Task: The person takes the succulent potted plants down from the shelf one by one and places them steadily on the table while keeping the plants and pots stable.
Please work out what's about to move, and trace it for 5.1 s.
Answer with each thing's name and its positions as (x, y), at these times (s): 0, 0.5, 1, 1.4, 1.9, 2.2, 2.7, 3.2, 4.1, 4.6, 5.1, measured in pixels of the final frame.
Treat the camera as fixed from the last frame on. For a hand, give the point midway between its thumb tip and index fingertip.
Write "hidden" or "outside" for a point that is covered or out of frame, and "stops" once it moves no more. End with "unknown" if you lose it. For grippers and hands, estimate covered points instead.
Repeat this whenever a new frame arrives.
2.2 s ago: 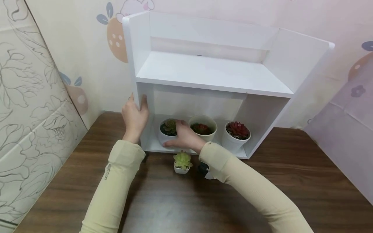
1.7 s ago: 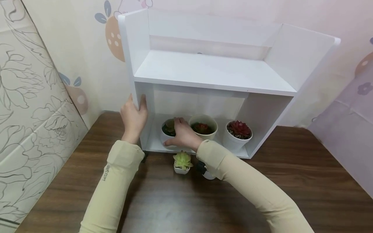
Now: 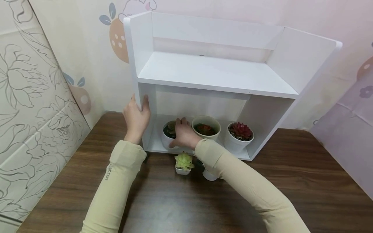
round white pot with pink-tipped green succulent: (170, 134) (170, 136) (169, 133) (170, 135) (169, 142) (169, 152) (168, 168) (167, 182) (167, 191) stops
right hand: (179, 132) (177, 136) (175, 133) (176, 134) (176, 141) (175, 151) (173, 169) (171, 181) (172, 190) stops

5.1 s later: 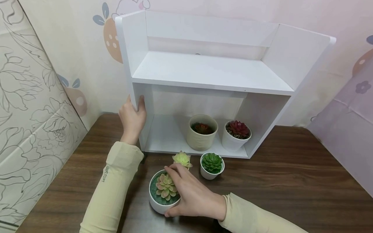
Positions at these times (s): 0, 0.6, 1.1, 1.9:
right hand: (170, 191) (170, 186) (186, 158) (208, 131)

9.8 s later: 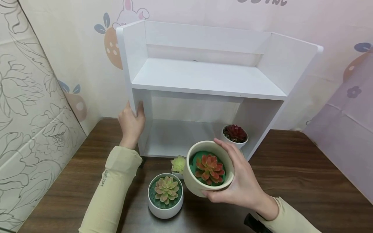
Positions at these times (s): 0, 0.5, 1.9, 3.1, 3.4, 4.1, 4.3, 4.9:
cream pot with orange-red succulent: (209, 169) (210, 178) (209, 196) (207, 193) stops
right hand: (214, 166) (216, 176) (213, 192) (212, 189) (212, 188) (213, 188) (214, 188) (217, 185)

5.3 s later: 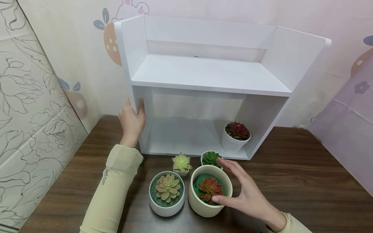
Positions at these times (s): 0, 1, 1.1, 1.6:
right hand: (222, 179) (232, 158) (233, 158) (235, 156)

